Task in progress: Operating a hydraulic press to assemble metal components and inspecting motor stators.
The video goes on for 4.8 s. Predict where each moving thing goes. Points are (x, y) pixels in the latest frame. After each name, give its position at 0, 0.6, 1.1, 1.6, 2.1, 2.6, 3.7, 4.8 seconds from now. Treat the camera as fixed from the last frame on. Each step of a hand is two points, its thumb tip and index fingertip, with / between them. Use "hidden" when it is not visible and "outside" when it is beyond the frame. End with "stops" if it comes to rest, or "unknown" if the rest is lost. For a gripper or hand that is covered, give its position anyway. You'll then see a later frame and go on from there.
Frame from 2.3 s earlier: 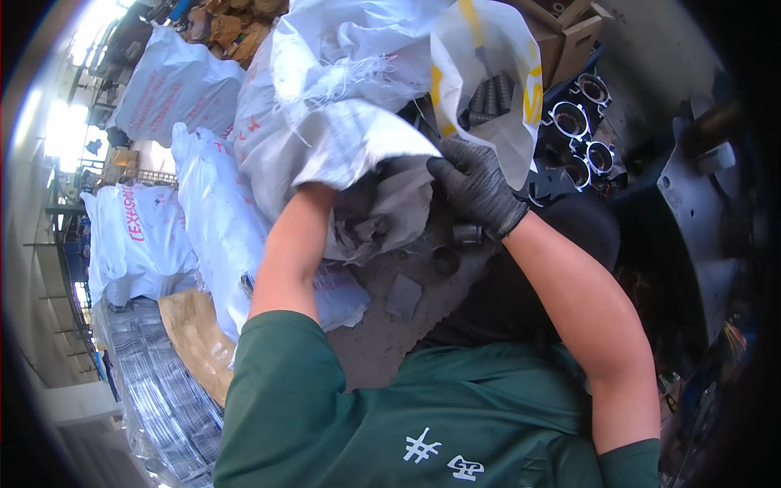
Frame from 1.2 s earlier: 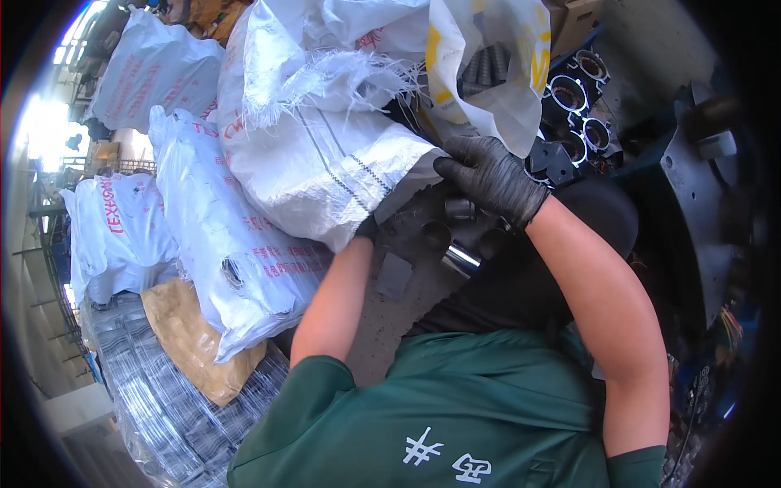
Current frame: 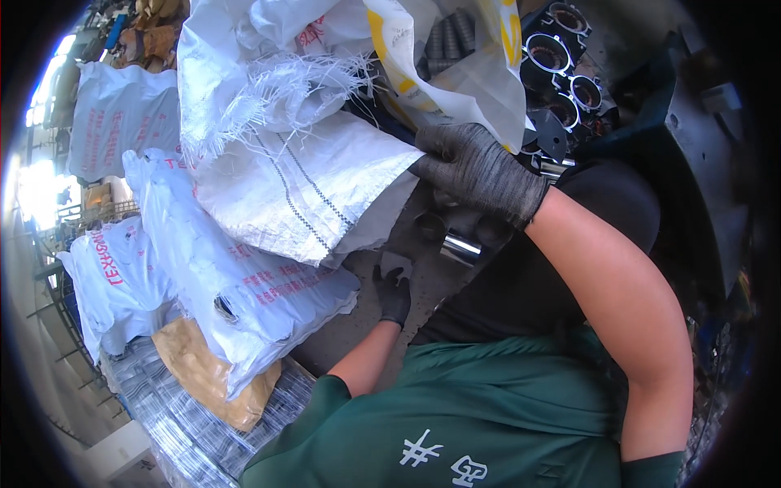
white woven sack: (311, 189) (317, 229) (319, 180) (318, 208) (342, 191) stops
shiny steel cylindrical sleeve: (461, 248) (461, 248) (461, 248) (461, 248) (461, 248) hidden hidden (712, 119)
copper-wound stator with colored leads: hidden hidden hidden hidden hidden hidden (623, 294) (719, 297)
left hand: (398, 274)/(391, 265) (355, 246)/(354, 249) (298, 132)/(296, 137) (347, 221)/(348, 220) (477, 235)/(480, 211) (474, 214)/(472, 202) unknown
right hand: (408, 164)/(416, 160) (417, 178)/(423, 175) (412, 204)/(414, 194) (502, 190)/(491, 173) unknown

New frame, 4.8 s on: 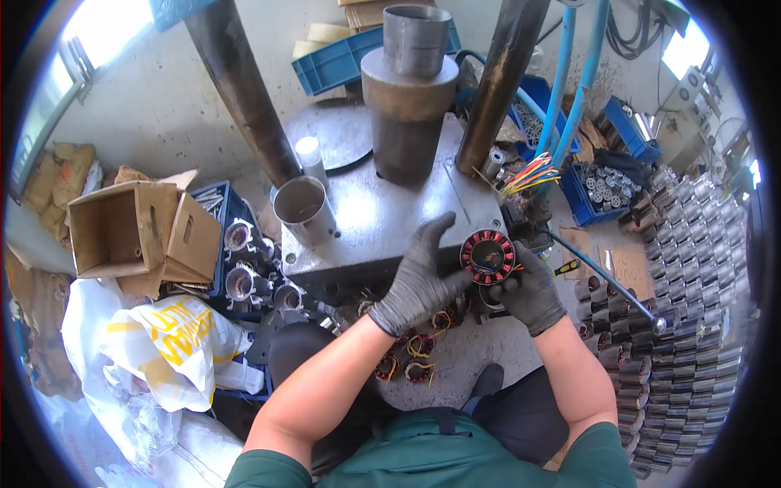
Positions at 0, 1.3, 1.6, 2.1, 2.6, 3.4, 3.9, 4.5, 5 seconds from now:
copper-wound stator with colored leads: (487, 256) (470, 253) (475, 256) (477, 264) (466, 254) (392, 212) (384, 207) (417, 215) (449, 238)
thin metal pick rod: (458, 195) (458, 195) (458, 195) (458, 195) (458, 195) (458, 195) (506, 226) (537, 249) (531, 288)
left hand: (467, 274)/(449, 215) (477, 291)/(452, 212) (476, 301)/(448, 219) (479, 309)/(454, 220) (479, 292)/(440, 212) (411, 229)/(381, 197) (352, 209)/(392, 193) (382, 212)/(430, 204) (424, 228)/(463, 232)
right hand: (519, 242)/(502, 251) (519, 251)/(515, 221) (512, 253)/(499, 228) (504, 263)/(495, 237) (498, 262)/(489, 235) (459, 260)/(451, 240) (508, 228)/(506, 223) (544, 252)/(525, 248) (505, 283)/(496, 268)

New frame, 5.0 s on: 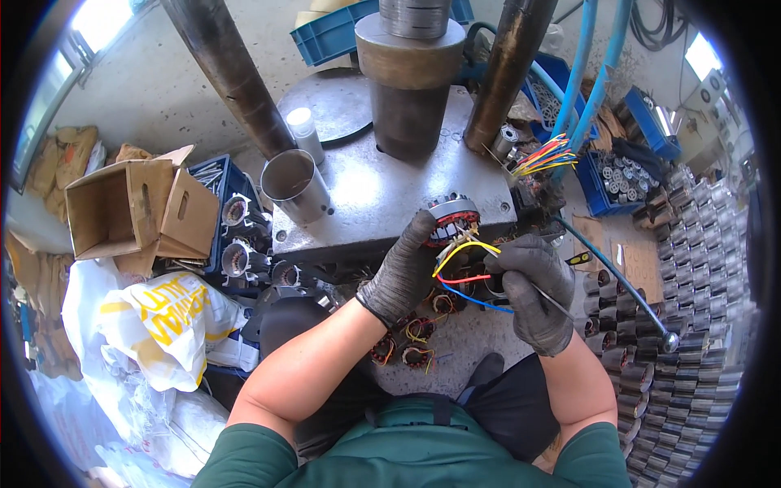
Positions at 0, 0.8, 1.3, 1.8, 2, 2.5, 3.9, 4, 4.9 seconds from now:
copper-wound stator with colored leads: (449, 221) (447, 226) (440, 217) (446, 220) (449, 225) (452, 238) (452, 235) stops
thin metal pick rod: (537, 289) (522, 279) (539, 259) (524, 259) (526, 254) (511, 246) (504, 253) (507, 253) (518, 252)
left hand: (420, 208)/(467, 215) (447, 228)/(448, 222) (401, 191)/(453, 215) (390, 195)/(461, 225) (398, 194)/(469, 227) (406, 202)/(465, 228) (408, 198)/(465, 221) (410, 198)/(466, 224) (428, 215)/(477, 229)
right hand: (508, 278)/(499, 259) (500, 271)/(499, 262) (530, 253)/(521, 251) (516, 257)/(503, 248) (518, 251)/(504, 241) (519, 245)/(497, 241) (505, 253)/(489, 243) (508, 256)/(491, 246) (527, 254)/(507, 244)

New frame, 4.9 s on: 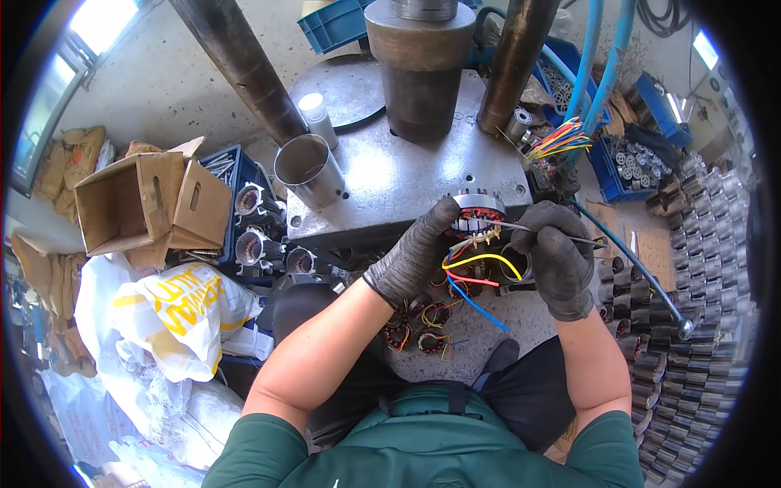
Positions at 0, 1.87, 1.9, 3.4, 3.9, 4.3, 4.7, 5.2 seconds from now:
thin metal pick rod: (537, 232) (545, 249) (544, 249) (528, 266) (555, 238) (571, 248) (548, 248) (533, 224)
left hand: (445, 196)/(493, 211) (464, 209)/(488, 212) (465, 209)/(489, 213) (459, 200)/(501, 218) (485, 224)/(473, 203) (487, 254)/(442, 169) (492, 257)/(461, 176) (487, 246)/(442, 163)
right hand: (545, 236)/(524, 226) (558, 245)/(537, 242) (558, 246)/(537, 244) (527, 266)/(514, 262) (503, 247)/(521, 240) (539, 230)/(533, 215) (510, 247)/(511, 225) (532, 216)/(519, 212)

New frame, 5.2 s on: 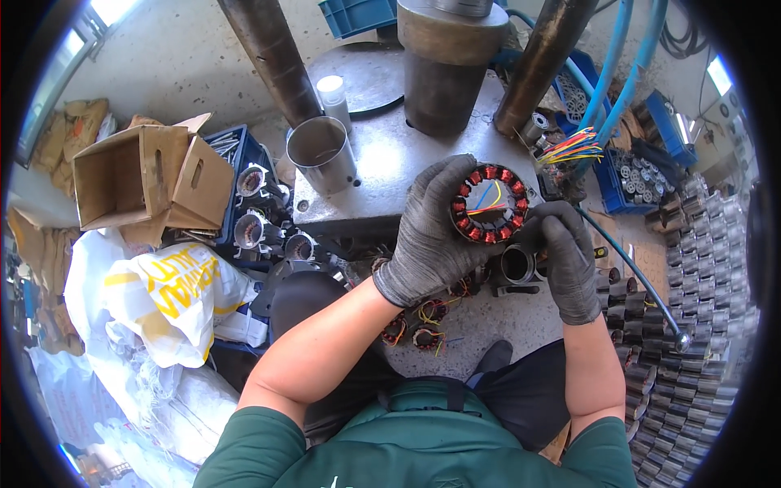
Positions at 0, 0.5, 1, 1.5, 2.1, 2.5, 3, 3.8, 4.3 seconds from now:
copper-wound stator with colored leads: (489, 204) (478, 200) (465, 196) (468, 202) (467, 199) (462, 198) (455, 192) (512, 235) (508, 245)
thin metal pick rod: (545, 227) (533, 208) (554, 285) (537, 279) (559, 285) (566, 203) (486, 169) (473, 164) (473, 164)
left hand: (500, 245)/(464, 159) (486, 236)/(448, 153) (478, 234)/(442, 157) (476, 236)/(449, 166) (476, 229)/(453, 167) (474, 236)/(439, 160) (473, 232)/(421, 151) (493, 242)/(488, 209) (481, 229)/(492, 216)
right hand: (546, 220)/(533, 215) (519, 198)/(518, 188) (552, 300)/(552, 287) (518, 287)/(523, 270) (539, 298)/(546, 279) (547, 222)/(555, 205) (494, 193)/(500, 175) (534, 228)/(509, 207) (532, 223)/(507, 214)

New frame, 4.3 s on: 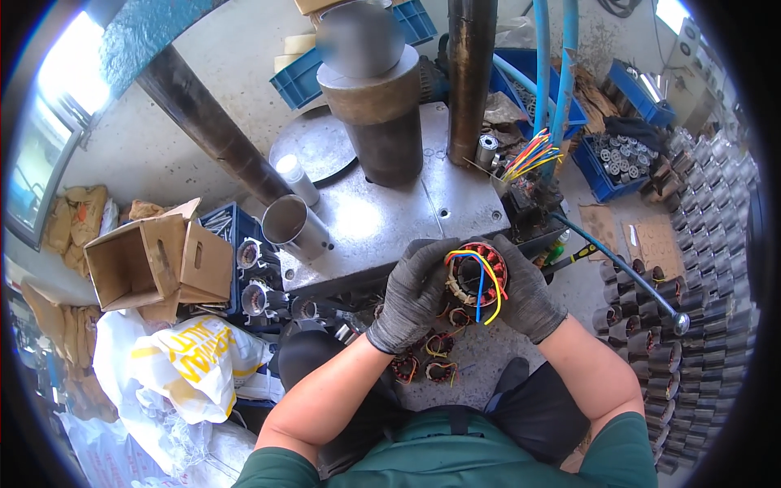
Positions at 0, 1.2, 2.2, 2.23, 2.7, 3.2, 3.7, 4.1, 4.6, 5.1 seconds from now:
copper-wound stator with colored leads: (476, 274) (480, 284) (466, 280) (466, 277) (471, 266) (490, 256) (403, 71) (330, 9) (342, 10) (339, 15)
left hand: (445, 266)/(454, 251) (476, 288)/(467, 255) (458, 277)/(436, 227) (456, 277)/(431, 225) (489, 308)/(431, 214) (491, 296)/(479, 200) (442, 98)/(393, 45) (365, 12)/outside (368, 12)/(343, 0) (364, 26)/(323, 7)
right hand: (495, 247)/(471, 244) (468, 317)/(474, 237) (486, 288)/(466, 229) (490, 283)/(467, 225) (516, 292)/(486, 212) (518, 273)/(472, 229) (532, 239)/(491, 198) (500, 246)/(462, 221) (484, 254)/(445, 236) (482, 272)/(447, 245)

